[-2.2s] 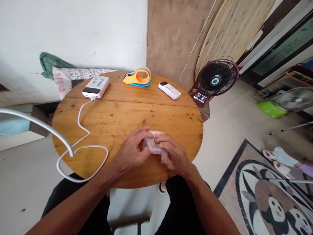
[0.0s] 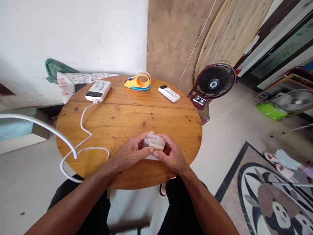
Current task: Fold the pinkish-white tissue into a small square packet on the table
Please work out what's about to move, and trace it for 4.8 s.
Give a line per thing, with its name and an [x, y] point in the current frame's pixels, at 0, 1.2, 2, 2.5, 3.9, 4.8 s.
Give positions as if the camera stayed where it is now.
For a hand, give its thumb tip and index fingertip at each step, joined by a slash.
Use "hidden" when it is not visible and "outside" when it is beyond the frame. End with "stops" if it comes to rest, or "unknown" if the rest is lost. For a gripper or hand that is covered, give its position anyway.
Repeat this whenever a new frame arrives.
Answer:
left hand: [154, 148]/[157, 135] [155, 145]/[158, 136] [155, 147]/[157, 136] [155, 146]/[159, 140] [153, 143]/[158, 138] [150, 140]/[155, 138]
right hand: [152, 153]/[155, 138] [155, 150]/[158, 135] [162, 138]/[157, 138] [157, 144]/[151, 142] [157, 150]/[156, 138] [151, 153]/[152, 139]

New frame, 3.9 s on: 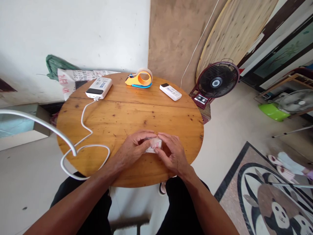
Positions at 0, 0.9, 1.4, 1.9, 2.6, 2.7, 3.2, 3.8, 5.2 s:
left hand: [154, 141]/[159, 137] [151, 138]/[156, 136] [149, 135]/[152, 135] [151, 139]/[154, 141] [152, 143]/[156, 142] [152, 145]/[156, 142] [151, 146]/[157, 143] [151, 147]/[157, 145] [154, 146]/[157, 137]
right hand: [158, 149]/[157, 136] [152, 152]/[153, 138] [151, 153]/[153, 136] [152, 152]/[153, 138] [153, 151]/[154, 137] [153, 151]/[154, 137] [153, 150]/[154, 137] stops

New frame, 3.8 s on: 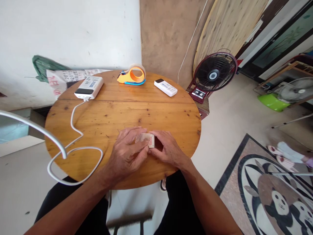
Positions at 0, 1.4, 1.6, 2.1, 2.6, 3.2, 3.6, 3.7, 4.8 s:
left hand: [144, 147]/[150, 144] [148, 145]/[151, 135] [147, 146]/[150, 139] [146, 146]/[150, 143] [146, 148]/[151, 145] [139, 145]/[146, 139] [141, 148]/[149, 145] [142, 149]/[149, 146] [146, 148]/[150, 142]

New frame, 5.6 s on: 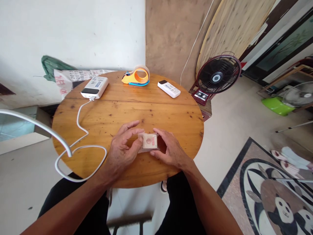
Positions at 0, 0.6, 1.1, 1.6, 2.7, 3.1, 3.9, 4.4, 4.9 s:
left hand: [141, 138]/[144, 132] [144, 138]/[142, 126] [145, 138]/[143, 125] [145, 141]/[151, 134] [147, 145]/[152, 141] [143, 143]/[148, 139] [141, 138]/[139, 126] [140, 145]/[140, 125] [139, 153]/[142, 126]
right hand: [151, 153]/[153, 130] [152, 152]/[153, 131] [151, 151]/[152, 134] [151, 152]/[152, 131] [151, 152]/[152, 132] [151, 153]/[153, 131] [160, 144]/[160, 128] [155, 151]/[157, 127] [153, 151]/[155, 127]

